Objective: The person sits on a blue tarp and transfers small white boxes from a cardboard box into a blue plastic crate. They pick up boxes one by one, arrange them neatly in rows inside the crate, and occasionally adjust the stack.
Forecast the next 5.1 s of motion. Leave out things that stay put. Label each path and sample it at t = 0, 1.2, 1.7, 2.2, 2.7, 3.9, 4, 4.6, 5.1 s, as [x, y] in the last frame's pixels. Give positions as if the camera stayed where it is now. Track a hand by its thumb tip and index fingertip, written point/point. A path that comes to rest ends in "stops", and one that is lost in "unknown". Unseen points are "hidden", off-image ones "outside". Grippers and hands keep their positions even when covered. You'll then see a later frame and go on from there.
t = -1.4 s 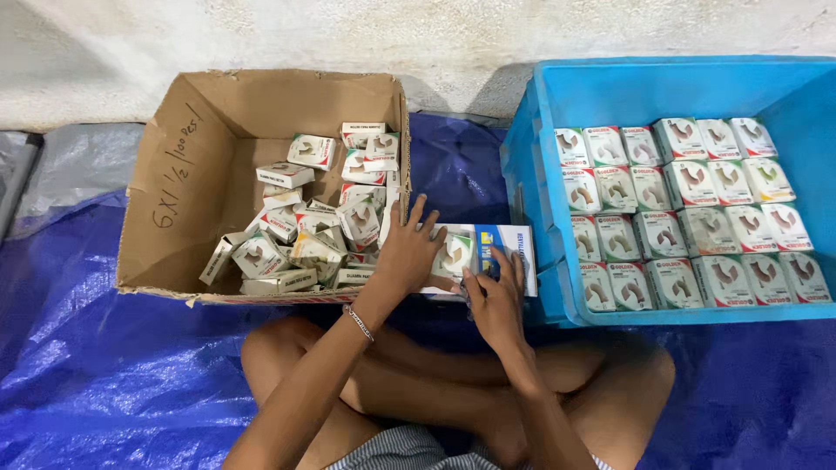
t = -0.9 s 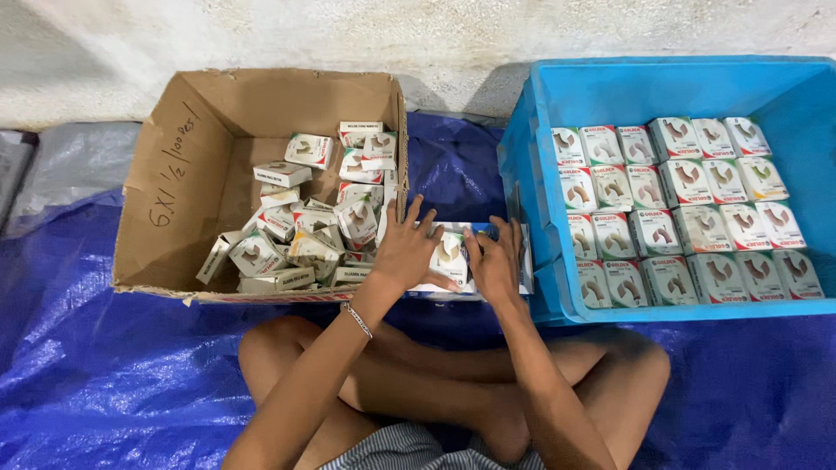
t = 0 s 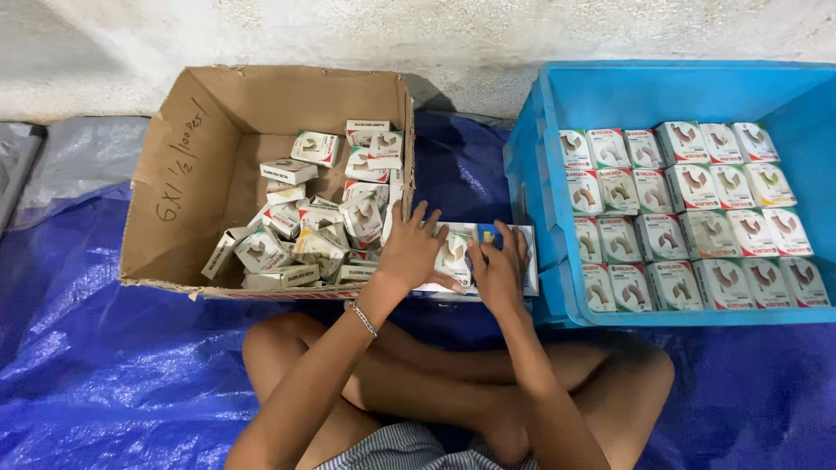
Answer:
dark blue patterned cloth: [481, 258] [480, 277] [483, 245] [482, 281] [485, 256] [477, 261] [477, 261] [477, 272] [478, 268]
left hand: [459, 286]/[446, 231] [451, 274]/[445, 233] [462, 288]/[444, 233] [460, 282]/[429, 229] [459, 291]/[442, 237] stops
right hand: [472, 238]/[474, 255] [465, 269]/[470, 281] [472, 231]/[475, 249] [471, 265]/[477, 286] [479, 232]/[485, 252] [468, 242]/[474, 259] [466, 243]/[473, 259] [460, 258]/[470, 267] [463, 249]/[471, 265]

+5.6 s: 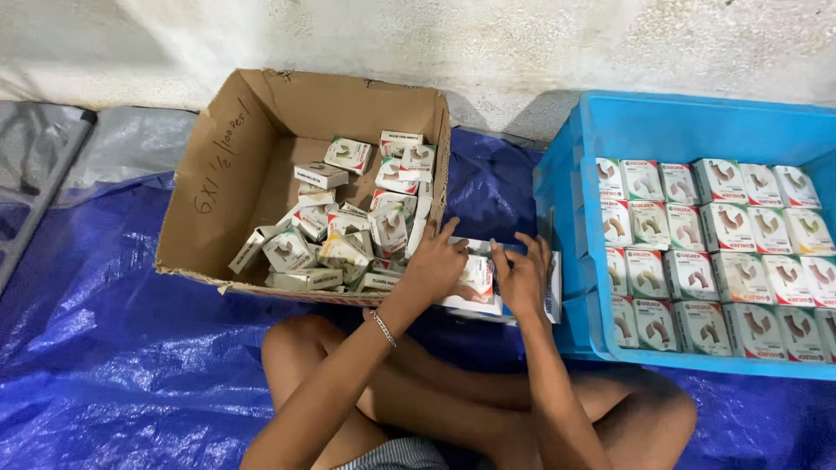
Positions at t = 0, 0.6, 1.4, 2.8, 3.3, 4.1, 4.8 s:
small white printed box: [474, 278] [475, 277] [484, 279] [482, 275] [492, 285] [494, 285] [486, 284]
dark blue patterned cloth: [507, 265] [507, 260] [517, 268] [516, 281] [525, 299] [523, 249] [505, 276]
left hand: [476, 300]/[463, 255] [480, 298]/[460, 252] [468, 273]/[477, 254] [475, 270]/[470, 248] [509, 244]/[473, 274] [478, 304]/[488, 245] [465, 289]/[479, 251]
right hand: [491, 247]/[497, 260] [495, 248]/[497, 262] [519, 255]/[521, 241] [510, 262]/[509, 253] [549, 266]/[539, 257] [527, 228]/[531, 223] [497, 276]/[498, 263]

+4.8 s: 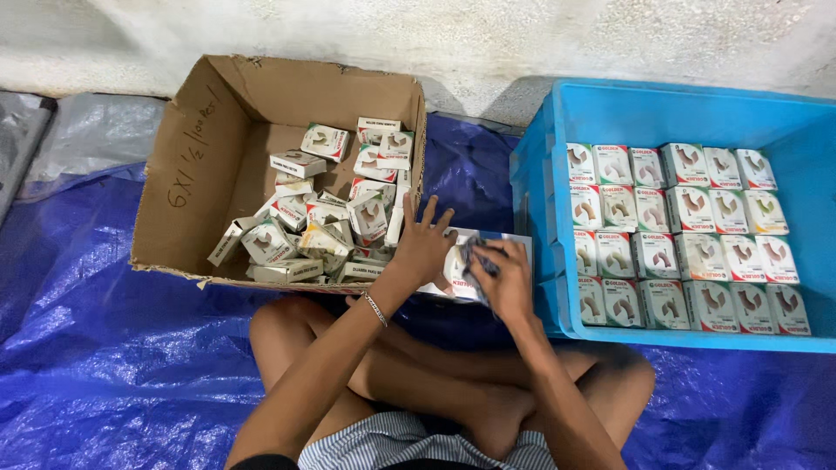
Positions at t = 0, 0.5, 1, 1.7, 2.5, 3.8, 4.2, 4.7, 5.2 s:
small white printed box: [461, 269] [465, 259] [467, 256] [465, 257] [455, 262] [447, 251] [453, 255] [473, 250] [493, 217]
dark blue patterned cloth: [479, 261] [475, 279] [466, 282] [476, 283] [480, 267] stops
left hand: [442, 275]/[455, 237] [439, 261]/[451, 236] [441, 273]/[454, 237] [442, 262]/[455, 237] [446, 291]/[452, 235] [429, 285]/[442, 217] [417, 281]/[455, 218] [432, 235]/[444, 212] [503, 263]/[462, 196]
right hand: [472, 262]/[473, 249] [466, 279]/[466, 270] [452, 276]/[454, 271] [463, 279]/[470, 274] [477, 246]/[485, 241] [487, 232]/[474, 220] [481, 246]/[476, 203] [489, 257]/[489, 210] [506, 226]/[516, 216]

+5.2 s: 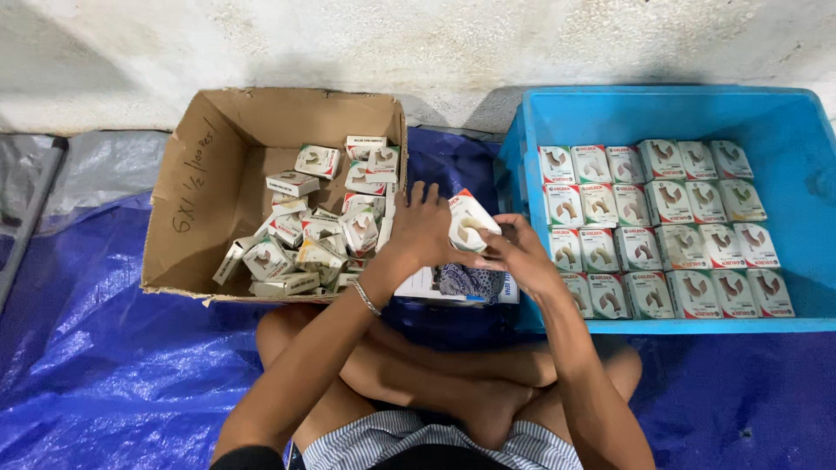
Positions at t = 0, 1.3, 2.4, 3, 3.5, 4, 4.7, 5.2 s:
small white printed box: [472, 223] [609, 233] [581, 247] [574, 245] hidden hidden hidden [554, 256]
left hand: [481, 265]/[442, 205] [593, 245]/[586, 210] [553, 268]/[552, 253] [549, 262]/[554, 252] [551, 262]/[547, 254] [556, 246]/[550, 251] [518, 238]/[514, 234] [455, 227]/[449, 225]
right hand: [483, 231]/[494, 220] [602, 270]/[593, 213] [590, 283]/[581, 241] [566, 277]/[556, 250] [560, 264]/[550, 249] [568, 265]/[569, 257] [527, 241]/[527, 240] [453, 242]/[456, 231]

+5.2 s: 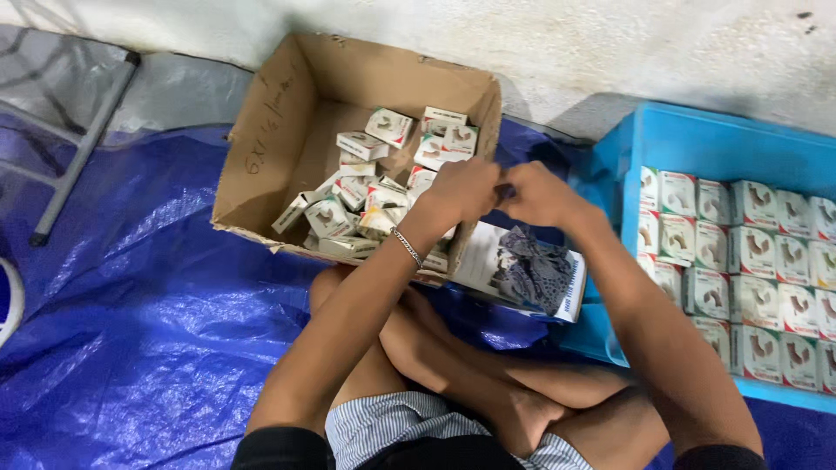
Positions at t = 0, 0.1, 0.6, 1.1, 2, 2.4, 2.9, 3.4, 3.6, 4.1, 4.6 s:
dark blue patterned cloth: [533, 269] [533, 269] [533, 269] [533, 269] [533, 269] [484, 242] [501, 215] [506, 226] [505, 226] [475, 215] [477, 235]
small white printed box: hidden hidden hidden [453, 215] [473, 221] [477, 234] [472, 242] [472, 243] [471, 243] [467, 252] [469, 243]
left hand: [491, 196]/[485, 194] [470, 198]/[464, 198] [441, 217]/[442, 220] [439, 227]/[427, 228] [467, 244]/[456, 206] [476, 256]/[477, 214] [474, 253]/[454, 228] [456, 268]/[457, 221] [451, 255]/[462, 211] [458, 265]/[455, 217] [459, 263]/[455, 218]
right hand: [490, 211]/[493, 200] [478, 216]/[488, 204] [468, 211]/[477, 211] [462, 223]/[478, 221] [474, 245]/[462, 203] [486, 265]/[489, 209] [522, 238]/[509, 222] [509, 231]/[510, 226] [513, 228]/[505, 213] [480, 226]/[479, 212] [474, 256]/[478, 248]

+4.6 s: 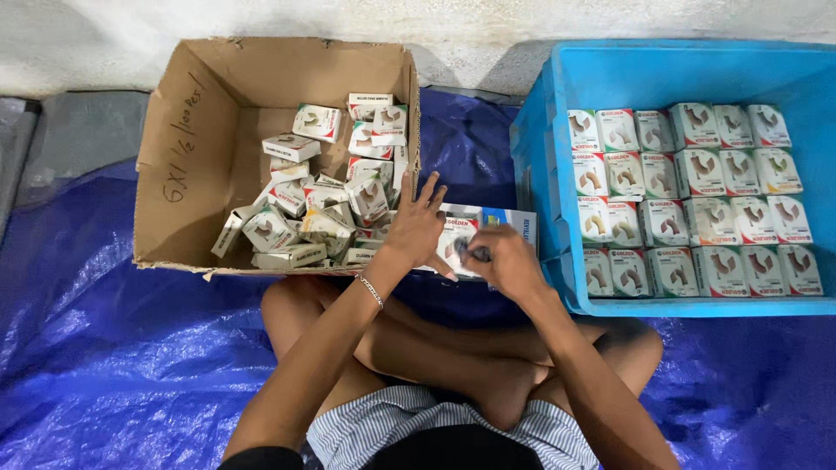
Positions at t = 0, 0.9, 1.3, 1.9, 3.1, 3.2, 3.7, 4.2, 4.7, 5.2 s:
dark blue patterned cloth: [472, 251] [459, 234] [475, 253] [478, 240] [474, 266] [480, 259] [466, 254] [454, 243] [459, 250] [462, 245]
left hand: [446, 266]/[440, 218] [440, 242]/[441, 215] [434, 247]/[439, 218] [458, 279]/[426, 232] [455, 274]/[444, 220] [456, 279]/[446, 220] [454, 272]/[447, 220] [449, 272]/[445, 219] [450, 276]/[445, 221] [454, 277]/[444, 221]
right hand: [462, 258]/[467, 249] [446, 233]/[448, 229] [461, 253]/[467, 250] [468, 246]/[470, 237] [460, 268]/[462, 258] [466, 258]/[470, 249] [451, 262]/[444, 260] [446, 247]/[468, 191] [444, 259]/[452, 250] [445, 252]/[459, 236]

